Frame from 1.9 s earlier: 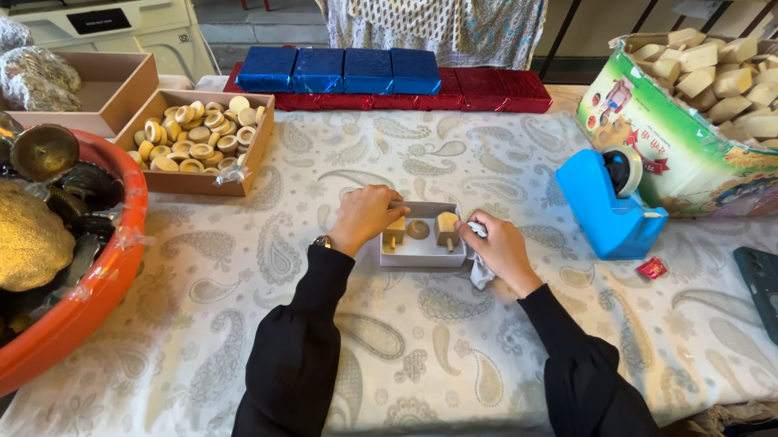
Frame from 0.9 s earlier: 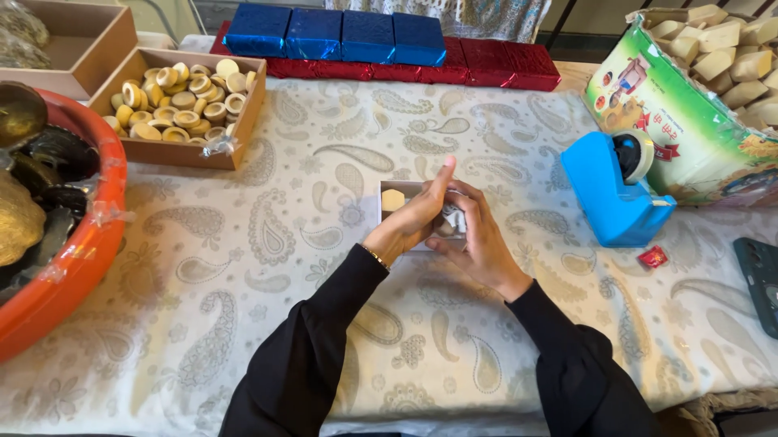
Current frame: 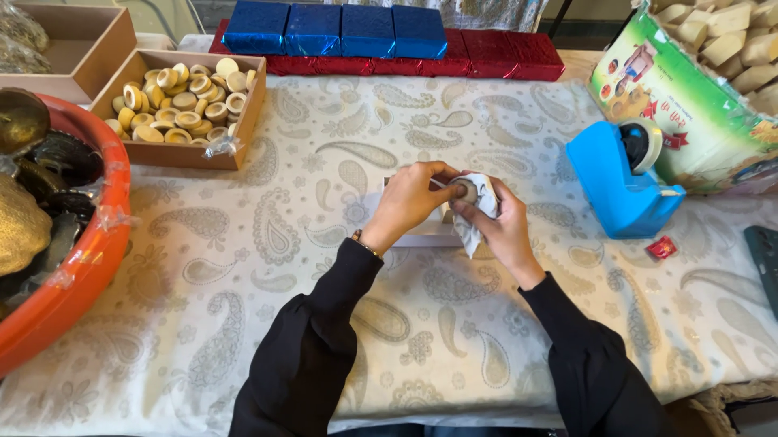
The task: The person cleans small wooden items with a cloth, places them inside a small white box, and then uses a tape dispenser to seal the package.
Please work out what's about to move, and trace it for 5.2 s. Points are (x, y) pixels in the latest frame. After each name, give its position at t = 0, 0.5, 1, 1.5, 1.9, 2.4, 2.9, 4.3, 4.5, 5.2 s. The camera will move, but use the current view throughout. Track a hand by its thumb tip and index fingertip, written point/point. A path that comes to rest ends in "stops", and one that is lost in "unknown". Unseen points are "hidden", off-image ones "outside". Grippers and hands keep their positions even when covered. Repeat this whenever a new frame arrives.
left hand: (462, 189)/(458, 175) (474, 187)/(466, 177) (468, 190)/(461, 180) (459, 180)/(460, 163) (466, 186)/(458, 177) (464, 187)/(459, 171) (471, 203)/(481, 181) (471, 202)/(481, 171) (465, 200)/(487, 161) (468, 201)/(468, 178)
right hand: (458, 204)/(464, 176) (476, 191)/(477, 170) (472, 196)/(478, 189) (476, 193)/(473, 189) (473, 199)/(467, 186) (480, 190)/(478, 184) (487, 188)/(479, 176) (489, 189)/(477, 189) (483, 194)/(474, 188) (481, 192)/(480, 182)

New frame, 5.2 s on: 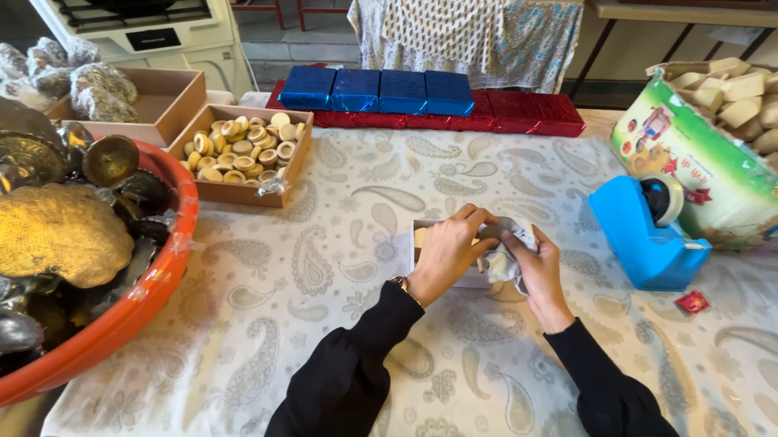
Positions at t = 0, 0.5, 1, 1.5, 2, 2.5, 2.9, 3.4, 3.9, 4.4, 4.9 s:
white cleaning cloth: (508, 252) (513, 254) (504, 255) (504, 255) (501, 253) (505, 256) (494, 262) (498, 259) (498, 271) (502, 266) (525, 244)
small round wooden disc: (500, 227) (494, 230) (489, 233) (493, 232) (493, 235) (491, 234) (488, 231) (485, 231) (484, 235) (482, 238) (466, 243)
left hand: (493, 243)/(492, 221) (500, 239)/(512, 193) (363, 138)/(285, 101) (159, 137)/(27, 186) (343, 131)/(343, 116) (483, 246)/(493, 223) (490, 241)/(497, 221) (484, 241)/(494, 218) (500, 232)/(500, 213) (496, 251)/(502, 225) (462, 264)/(468, 241)
right hand: (505, 235)/(504, 225) (512, 233)/(505, 230) (499, 236)/(497, 219) (500, 236)/(499, 219) (501, 236)/(497, 219) (506, 238)/(499, 221) (495, 241)/(485, 230) (499, 240)/(495, 224) (512, 230)/(493, 228) (498, 236)/(492, 231) (537, 219)/(529, 212)

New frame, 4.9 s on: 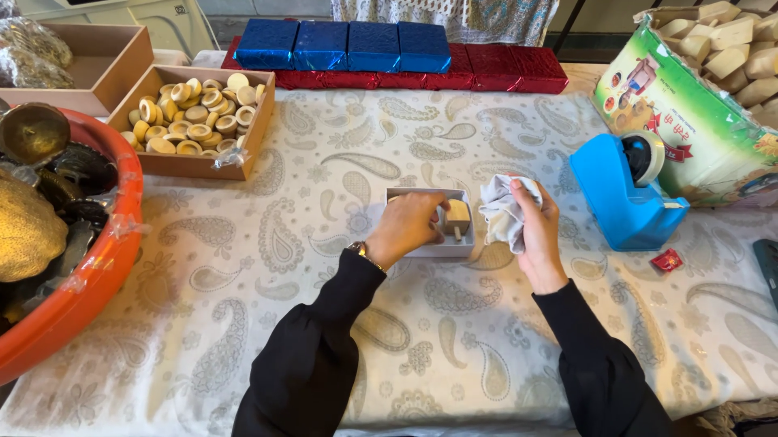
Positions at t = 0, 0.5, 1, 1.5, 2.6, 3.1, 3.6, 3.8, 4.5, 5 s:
white cleaning cloth: (504, 210) (503, 213) (502, 214) (503, 218) (437, 283) (440, 291) (450, 299) (465, 306) (334, 217) (338, 216)
floral printed box lid: hidden hidden hidden hidden outside outside outside outside (416, 180) (417, 201)
left hand: (440, 233)/(446, 210) (430, 230)/(432, 219) (426, 229)/(435, 206) (429, 205)/(433, 192) (435, 281)/(462, 277) (450, 313)/(461, 280) (465, 301)/(461, 292) (467, 301)/(493, 288) (352, 192)/(355, 178) (370, 204)/(354, 179)
right hand: (516, 184)/(508, 177) (513, 187)/(506, 180) (510, 189)/(503, 181) (511, 194)/(508, 184) outside outside outside outside (474, 171)/(467, 166) (473, 188)/(461, 180)

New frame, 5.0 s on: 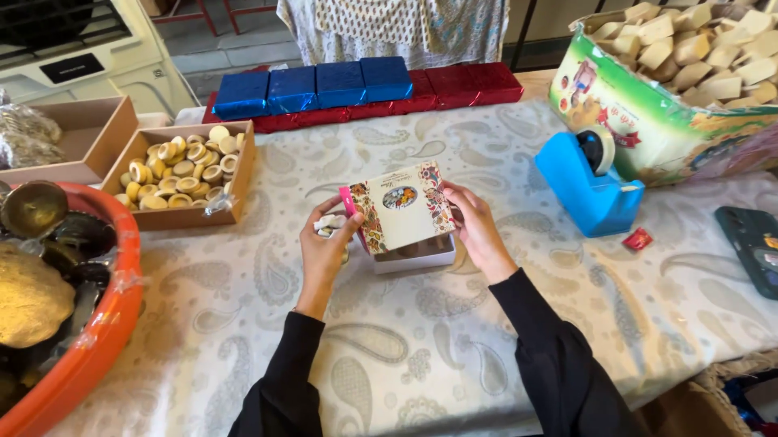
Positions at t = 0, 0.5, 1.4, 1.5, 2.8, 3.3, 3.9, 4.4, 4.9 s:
white cleaning cloth: (332, 232) (336, 230) (336, 235) (327, 236) (348, 259) (343, 256) (341, 239) (389, 218) (394, 236)
floral printed box lid: (400, 208) (378, 162) (401, 220) (393, 215) (401, 232) (397, 230) (399, 232) (386, 237) (386, 237)
small white box base: (413, 249) (413, 249) (413, 249) (413, 249) (413, 249) (413, 249) (413, 267) (394, 269) (394, 269)
left hand: (359, 217)/(343, 197) (354, 215)/(334, 210) (359, 223)/(359, 233) (348, 216)/(349, 229) (372, 246)/(358, 247) (365, 242)/(359, 233) (359, 218)/(350, 210) (367, 222)/(357, 187) (302, 199)/(220, 182)
right hand: (450, 192)/(439, 187) (436, 196)/(422, 185) (441, 203)/(437, 179) (452, 194)/(446, 171) (439, 210)/(438, 200) (432, 209)/(434, 197) (429, 203)/(436, 182) (399, 222)/(385, 202) (394, 240)/(391, 220)

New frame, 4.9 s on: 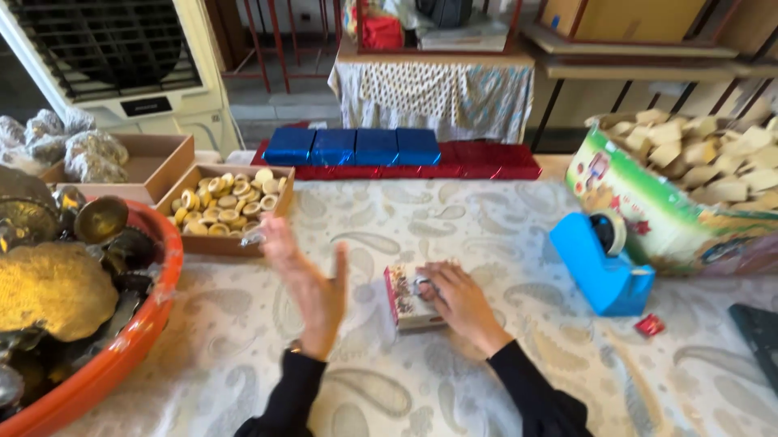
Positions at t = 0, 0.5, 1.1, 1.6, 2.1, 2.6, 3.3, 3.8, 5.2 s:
white cleaning cloth: (424, 286) (425, 266) (425, 271) (424, 276) (428, 277) (430, 281) (429, 278) (440, 264) (404, 276)
floral printed box lid: (419, 295) (419, 295) (419, 295) (419, 295) (419, 295) (419, 295) (427, 281) stops
small white box base: (423, 328) (423, 328) (423, 328) (423, 328) (423, 328) (423, 328) (435, 313) (442, 305) hidden
left hand: (345, 243)/(278, 223) (236, 234)/(131, 244) (202, 303)/(107, 341) (172, 342)/(73, 398) (195, 254)/(85, 313) (300, 247)/(219, 220) (436, 324)/(392, 253) (435, 321)/(393, 254) (427, 324)/(398, 261)
right hand: (424, 290)/(422, 270) (422, 276)/(422, 256) (422, 282)/(421, 262) (424, 285)/(422, 264) (426, 287)/(423, 265) (424, 298)/(426, 261) (424, 296)/(430, 264) (451, 275)/(433, 262) (420, 286)/(402, 274)

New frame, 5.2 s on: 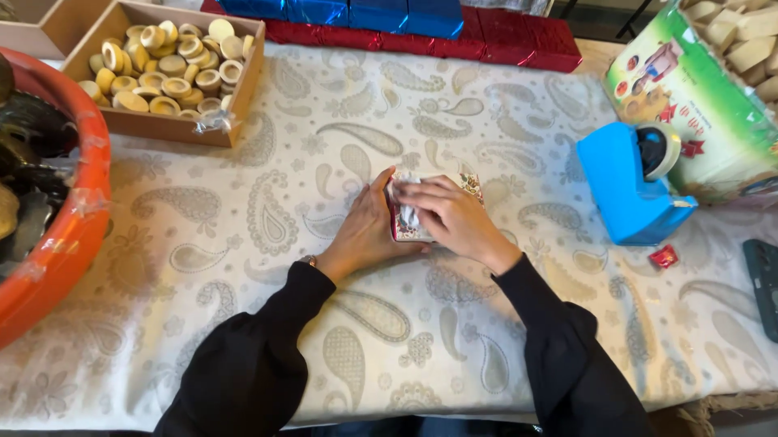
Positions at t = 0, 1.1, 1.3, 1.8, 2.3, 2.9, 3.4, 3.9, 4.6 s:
white cleaning cloth: (406, 200) (448, 187) (447, 188) (410, 216) (413, 223) (407, 203) (429, 220) (429, 188) (442, 229)
right hand: (423, 214)/(403, 198) (462, 197)/(449, 180) (461, 200)/(449, 181) (423, 230)/(400, 209) (420, 235)/(399, 214) (413, 220)/(397, 196) (435, 226)/(425, 202) (434, 199)/(430, 181) (454, 234)/(442, 225)

